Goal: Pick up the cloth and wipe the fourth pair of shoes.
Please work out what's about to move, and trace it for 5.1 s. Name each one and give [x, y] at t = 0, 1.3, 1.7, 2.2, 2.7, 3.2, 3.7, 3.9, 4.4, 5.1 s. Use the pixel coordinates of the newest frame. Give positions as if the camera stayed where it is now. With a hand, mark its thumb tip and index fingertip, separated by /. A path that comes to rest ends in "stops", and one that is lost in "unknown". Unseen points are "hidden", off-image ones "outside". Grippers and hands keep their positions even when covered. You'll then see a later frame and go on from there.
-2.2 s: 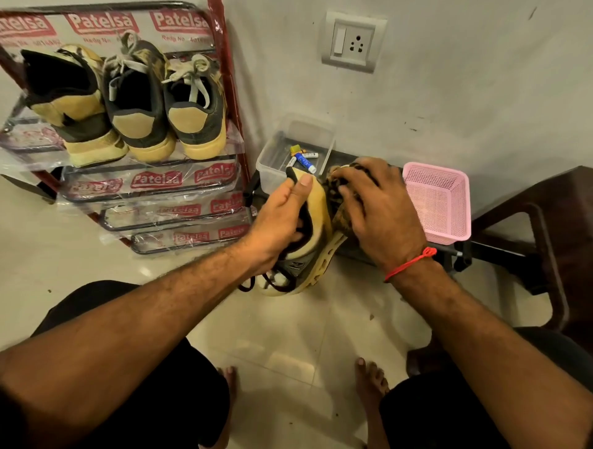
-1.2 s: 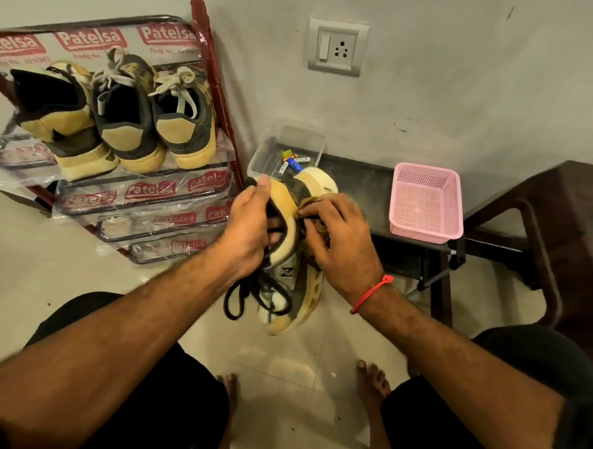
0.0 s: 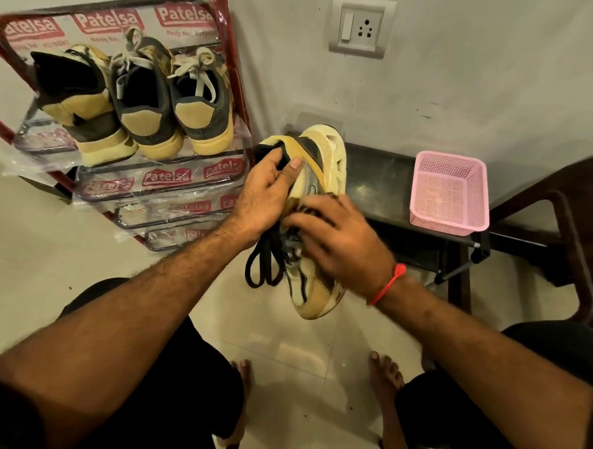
yellow and gray sneaker with black laces: [308, 220] [308, 231] [302, 213] [297, 226] [296, 238] [302, 266] [329, 256] [345, 260] [322, 244] [327, 236]
brown checked cloth: [317, 231] [317, 248] [316, 254] [309, 263] [323, 244] [340, 265] [372, 249] [390, 244] [381, 200] [314, 241]
left hand: [299, 159]/[305, 156] [294, 165]/[307, 170] [277, 155]/[289, 156] [277, 162]/[288, 164] [281, 171]/[288, 179] [297, 184]/[305, 201] [324, 235]/[313, 238] [331, 246]/[324, 242] [310, 206]/[309, 219] [302, 201]/[314, 210]
right hand: [302, 230]/[292, 212] [312, 218]/[309, 207] [308, 240]/[302, 229] [301, 251]/[299, 241] [301, 251]/[305, 199] [304, 258]/[302, 225] [347, 237]/[341, 229] [363, 230]/[354, 222] [368, 178]/[379, 163] [298, 250]/[296, 235]

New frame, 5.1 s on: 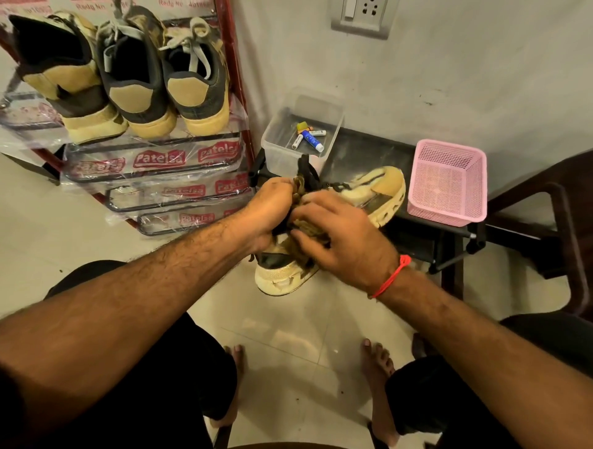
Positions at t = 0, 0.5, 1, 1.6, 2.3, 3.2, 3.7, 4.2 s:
yellow and gray sneaker with black laces: [324, 222] [308, 212] [312, 202] [316, 215] [308, 203] [290, 208] [304, 196] [272, 229]
brown checked cloth: [310, 227] [373, 188] [370, 181] [358, 185] [356, 184] [316, 241] [365, 182] [352, 212]
left hand: [300, 186]/[311, 195] [292, 169]/[300, 182] [309, 162]/[304, 179] [336, 206]/[322, 196] [323, 183]/[304, 181] [284, 165]/[297, 164] [306, 157]/[300, 154] [260, 152]/[258, 157]
right hand: [295, 236]/[293, 221] [375, 171]/[378, 165] [370, 169]/[372, 158] [355, 187]/[353, 170] [338, 194]/[347, 163] [305, 225]/[301, 205] [392, 148]/[354, 155] [359, 166]/[336, 179]

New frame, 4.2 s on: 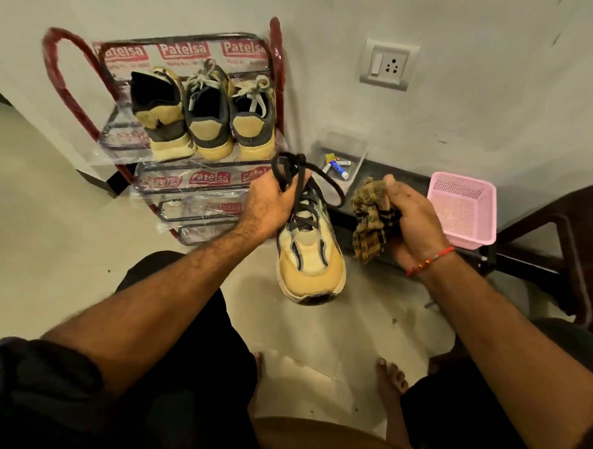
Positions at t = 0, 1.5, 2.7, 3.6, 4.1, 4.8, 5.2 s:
yellow and gray sneaker with black laces: [308, 231] [302, 253] [300, 256] [283, 254] stops
brown checked cloth: [373, 218] [293, 289] [319, 284] [289, 302] [315, 283] [299, 302] [306, 304]
left hand: [304, 170]/[300, 176] [313, 207]/[299, 220] [314, 209]/[295, 221] [289, 209]/[277, 220] [289, 215]/[278, 222] stops
right hand: [380, 184]/[361, 193] [290, 295]/[283, 285] [313, 270]/[308, 260] [296, 295]/[288, 283] [309, 273]/[304, 262] [297, 297]/[291, 286] [300, 296]/[295, 284]

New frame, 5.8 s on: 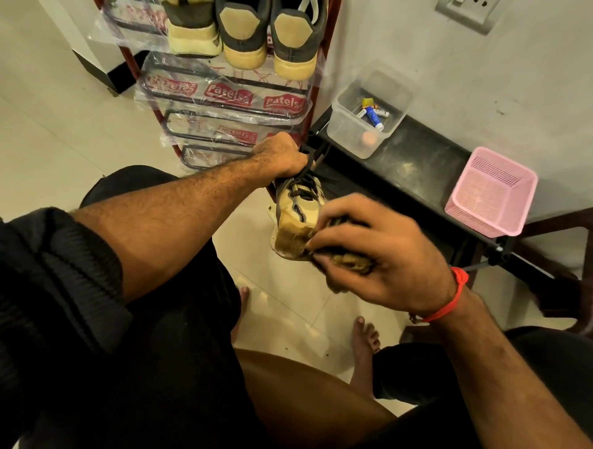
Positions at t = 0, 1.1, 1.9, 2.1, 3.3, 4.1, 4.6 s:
yellow and gray sneaker with black laces: [298, 201] [308, 204] [309, 212] [307, 216] [305, 211] [345, 215] [374, 204]
brown checked cloth: [329, 248] [328, 213] [330, 212] [321, 223] [338, 228] [413, 165] [482, 157]
left hand: [313, 159]/[299, 166] [323, 148]/[307, 158] [331, 158]/[315, 169] [331, 163]/[316, 173] [326, 153]/[310, 163] [344, 160]/[325, 181] [369, 194]/[360, 155]
right hand: [324, 246]/[318, 232] [337, 227]/[331, 204] [333, 231]/[323, 214] [323, 240]/[313, 224] [337, 245]/[326, 230] [414, 180]/[420, 157] [479, 166]/[492, 147]

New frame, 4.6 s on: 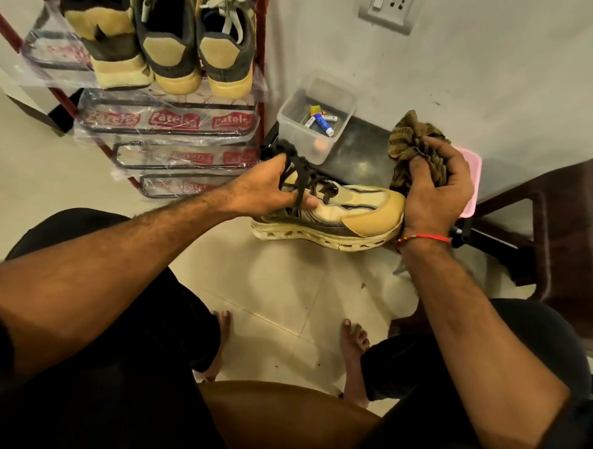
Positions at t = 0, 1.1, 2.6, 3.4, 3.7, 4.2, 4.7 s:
yellow and gray sneaker with black laces: [326, 209] [305, 198] [290, 230] [287, 240] [308, 228] [307, 226] [304, 215]
brown checked cloth: [415, 150] [342, 178] [322, 229] [308, 224] [346, 213] [347, 212] [342, 214]
left hand: [317, 201]/[305, 164] [291, 160]/[304, 161] [312, 192]/[318, 208] [305, 138]/[325, 165] [308, 134]/[320, 153] [309, 141]/[325, 150] [312, 172]/[322, 152]
right hand: [414, 159]/[422, 139] [338, 181]/[335, 162] [307, 236]/[309, 212] [306, 223]/[303, 198] [335, 188]/[336, 175] [346, 183]/[347, 175] [331, 191]/[330, 179]

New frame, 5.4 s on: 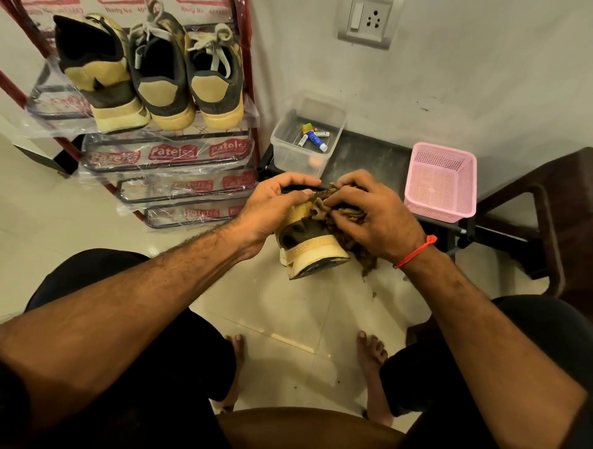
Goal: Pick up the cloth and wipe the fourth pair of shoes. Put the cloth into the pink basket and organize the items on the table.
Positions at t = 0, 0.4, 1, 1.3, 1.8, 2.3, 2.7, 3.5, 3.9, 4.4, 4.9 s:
yellow and gray sneaker with black laces: [309, 235] [299, 224] [289, 225] [290, 225] [280, 208] [196, 162] [27, 116] outside [28, 54] [23, 66] [23, 66]
brown checked cloth: [345, 222] [344, 214] [325, 223] [345, 222] [322, 229] [258, 188] [210, 171] [182, 160] [192, 160] [221, 163] [291, 180]
left hand: [309, 194]/[318, 183] [297, 179]/[304, 172] [292, 181]/[302, 174] [302, 182]/[312, 175] [297, 209]/[284, 167] [208, 192]/[177, 160] [40, 169]/outside outside [78, 92]/[37, 64] [105, 126]/[61, 67] [288, 178]/[283, 177]
right hand: [330, 215]/[324, 205] [329, 217]/[325, 205] [326, 221]/[320, 211] [327, 213]/[323, 185] [295, 216]/[300, 195] [229, 174]/[231, 134] [199, 146]/[214, 122] [188, 162]/[195, 139] [197, 158]/[205, 139] [229, 153]/[235, 145] [307, 177]/[307, 167]

